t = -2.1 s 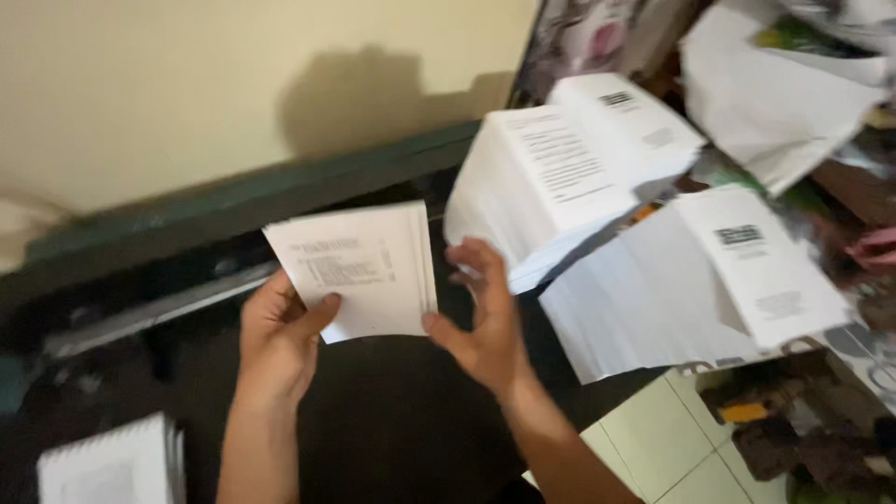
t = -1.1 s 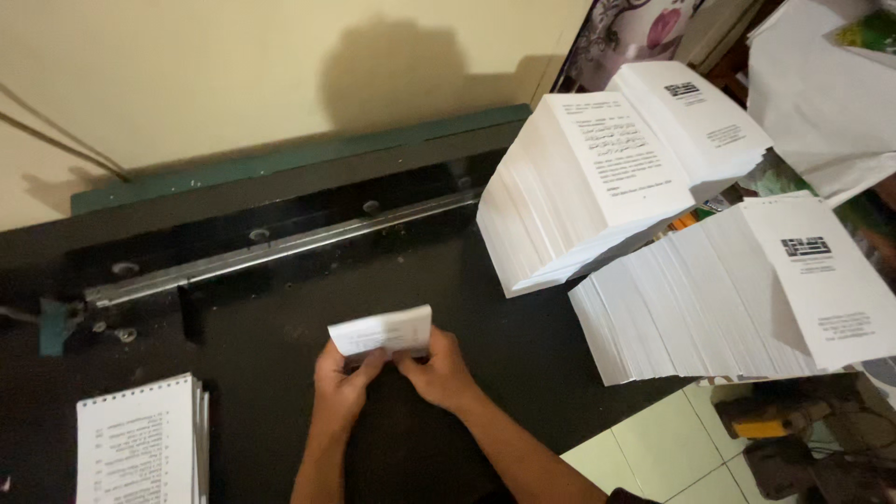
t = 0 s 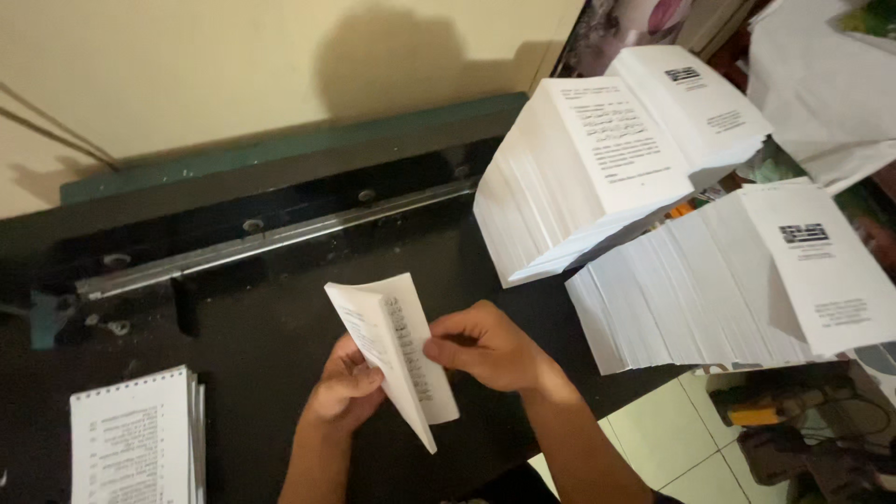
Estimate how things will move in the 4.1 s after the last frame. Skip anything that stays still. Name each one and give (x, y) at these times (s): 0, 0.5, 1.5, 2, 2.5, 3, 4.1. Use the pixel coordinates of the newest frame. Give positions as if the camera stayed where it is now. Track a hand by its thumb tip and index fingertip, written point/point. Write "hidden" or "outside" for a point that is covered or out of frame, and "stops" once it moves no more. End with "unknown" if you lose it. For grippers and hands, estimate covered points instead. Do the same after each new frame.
bundle of printed pages with contents list: (378, 353) (398, 315) (342, 332) (308, 336) (248, 335) (219, 300) (213, 298)
bundle of pages with Arabic text: (417, 347) (535, 204) (615, 147) stops
left hand: (383, 385)/(401, 343) (393, 345)/(393, 308) (351, 360)/(344, 341) (323, 368)/(317, 344) (176, 408)/(138, 398) (185, 456)/(93, 448) (196, 460)/(103, 441)
right hand: (425, 355)/(435, 374) (601, 208)/(590, 226) (363, 359)/(357, 337) (348, 373)/(358, 322) (286, 367)/(297, 324) (253, 329)/(267, 294) (242, 328)/(253, 288)

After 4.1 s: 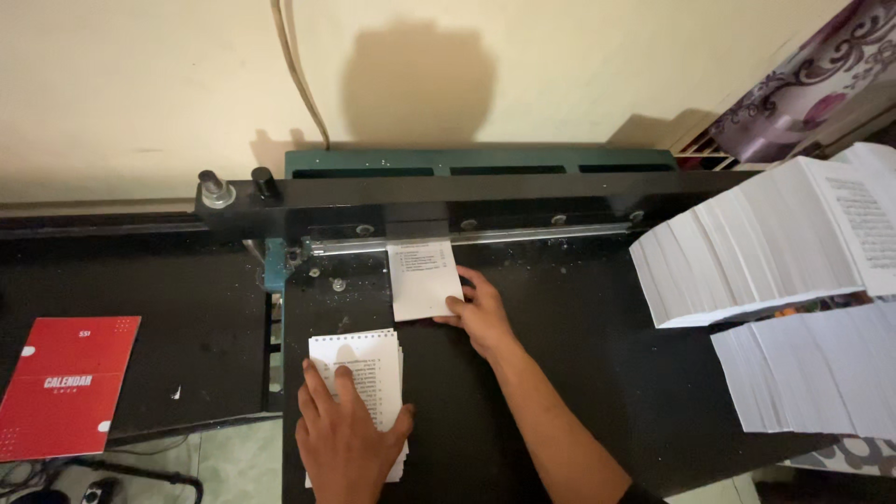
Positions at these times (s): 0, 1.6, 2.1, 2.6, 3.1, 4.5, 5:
bundle of printed pages with contents list: (424, 277) (473, 421) (363, 381) hidden hidden hidden hidden
bundle of pages with Arabic text: (861, 224) (861, 224) (861, 224) (861, 224) (861, 224) (861, 224) (878, 211)
left hand: (409, 417)/(342, 380) (480, 431)/(440, 377) (402, 397)/(331, 399) unknown
right hand: (449, 309)/(454, 277) (530, 407)/(510, 378) (597, 403)/(587, 396) (707, 416)/(705, 414) (892, 374)/outside (789, 339)/(863, 289) (792, 344)/(854, 287)

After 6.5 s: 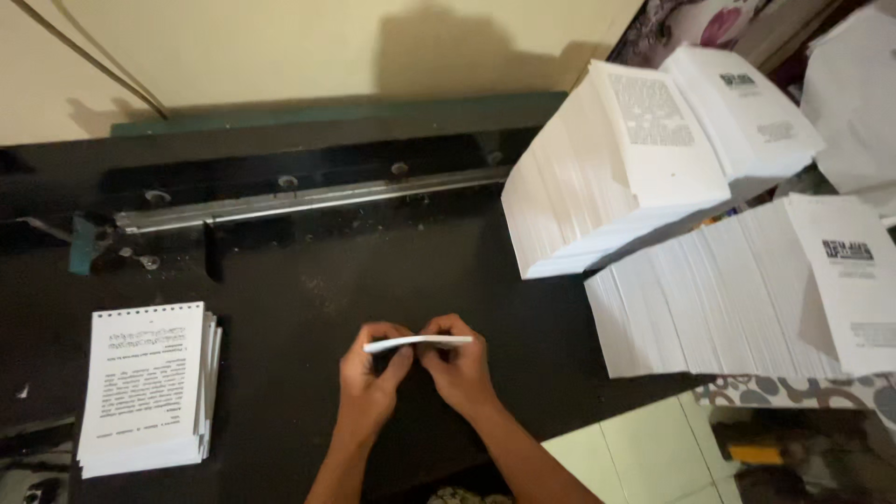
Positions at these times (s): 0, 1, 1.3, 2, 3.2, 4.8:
bundle of pages with Arabic text: (417, 343) (302, 303) (261, 285) (230, 242) (239, 254) hidden
left hand: (410, 355)/(407, 352) (298, 328)/(301, 299) (195, 347)/(134, 334) (214, 385)/(138, 355) (216, 378)/(142, 355) unknown
right hand: (422, 351)/(427, 352) (355, 350)/(367, 302) (307, 318)/(323, 285) (274, 272)/(286, 244) (285, 286)/(297, 254) (608, 300)/(657, 253)

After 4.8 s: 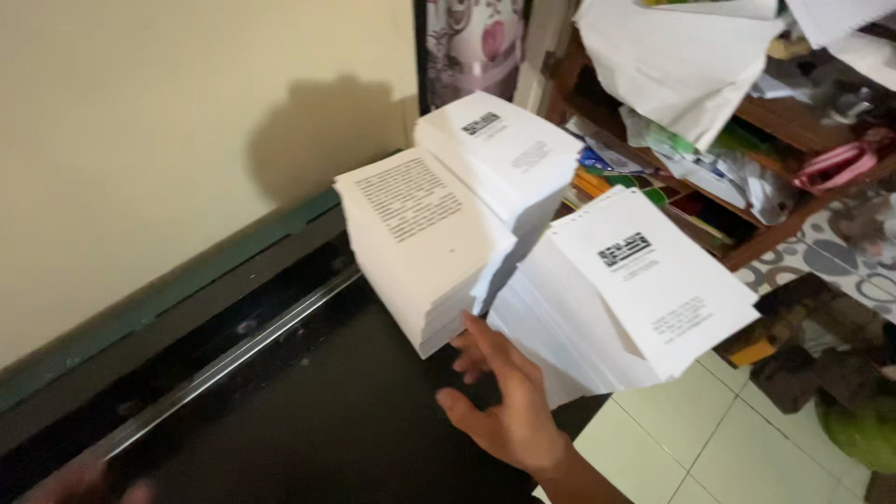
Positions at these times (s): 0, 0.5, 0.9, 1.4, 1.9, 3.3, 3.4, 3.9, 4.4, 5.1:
bundle of pages with paragraph text: (420, 220) (420, 220) (416, 210) (350, 191) (280, 497) (255, 483) (212, 496) outside (113, 491) (113, 491)
right hand: (443, 396)/(466, 327) (433, 367)/(447, 291) (428, 372)/(447, 291) (467, 377)/(480, 335) outside/(304, 440) outside/(301, 452) outside/(274, 460) outside/(185, 492) outside/(159, 462) outside/(157, 464)

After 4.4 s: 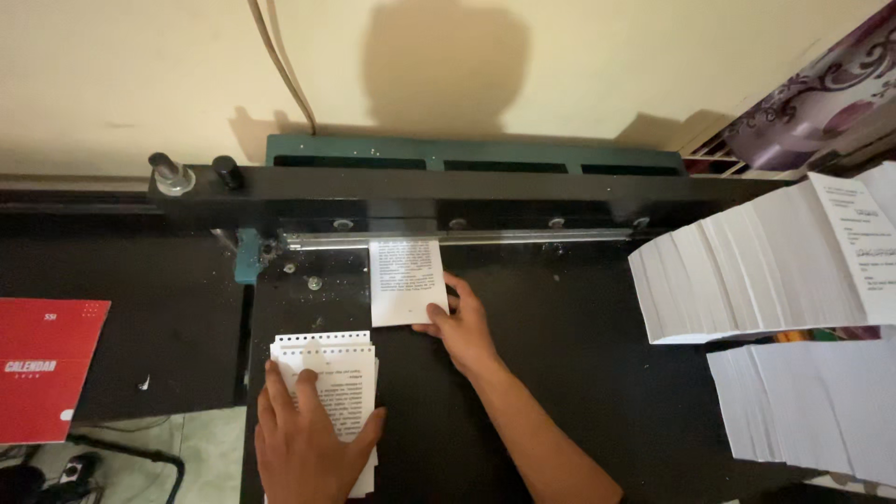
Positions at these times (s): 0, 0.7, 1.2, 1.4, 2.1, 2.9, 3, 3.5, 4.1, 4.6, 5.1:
bundle of pages with paragraph text: (407, 280) (411, 282) (418, 289) (432, 305) (524, 503) (664, 441) stops
bundle of pages with mixed Latin and Arabic lines: (865, 245) (865, 245) (865, 245) (865, 245) (865, 245) (865, 245) (865, 245) (865, 245) (871, 248) outside (674, 369)
left hand: (382, 416)/(310, 383) (381, 417)/(308, 382) (380, 421)/(312, 387) (389, 421)/(312, 387) outside/(463, 431) unknown
right hand: (431, 314)/(443, 283) (432, 315)/(443, 283) (436, 320)/(444, 288) (452, 339)/(461, 301) (539, 468)/(522, 400) (781, 403)/(807, 373) (854, 410)/outside (853, 386)/outside (859, 375)/outside outside (696, 417)/(719, 354)

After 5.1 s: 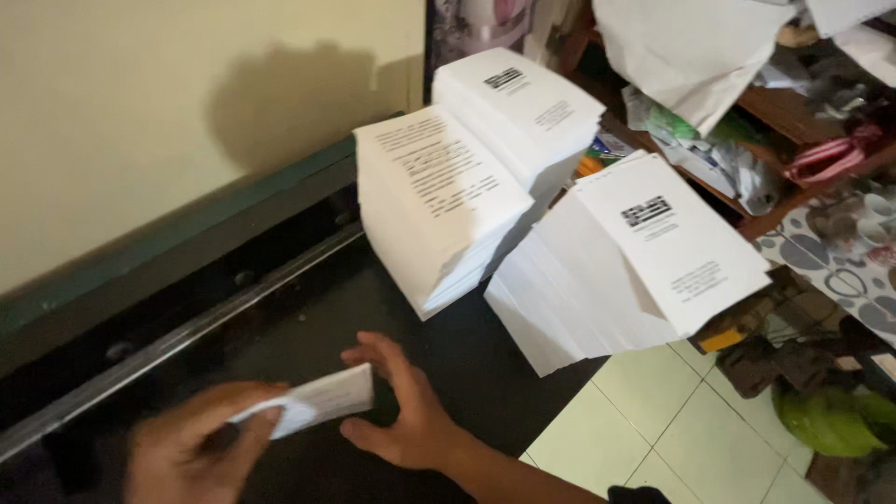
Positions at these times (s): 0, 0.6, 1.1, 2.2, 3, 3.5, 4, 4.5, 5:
bundle of pages with mixed Latin and Arabic lines: (308, 402) (339, 403) (318, 380) (285, 418) (327, 363) (265, 401) (290, 421) (199, 429) (124, 467)
thin bundle of printed pages: hidden hidden hidden (351, 408) (408, 173) (437, 172) stops
left hand: (281, 418)/(283, 398) (331, 431)/(319, 414) (320, 420)/(314, 407) (285, 439)/(294, 393) (318, 394)/(315, 360) (276, 430)/(270, 404) (295, 430)/(283, 430) (218, 452)/(213, 452) outside
right hand: (349, 435)/(364, 348) (351, 425)/(349, 410) (345, 406)/(332, 388) (322, 423)/(308, 413) (455, 176)/(463, 196) (415, 245)/(421, 195) (309, 424)/(298, 418) (262, 452)/(262, 395) (165, 484)/(171, 434)

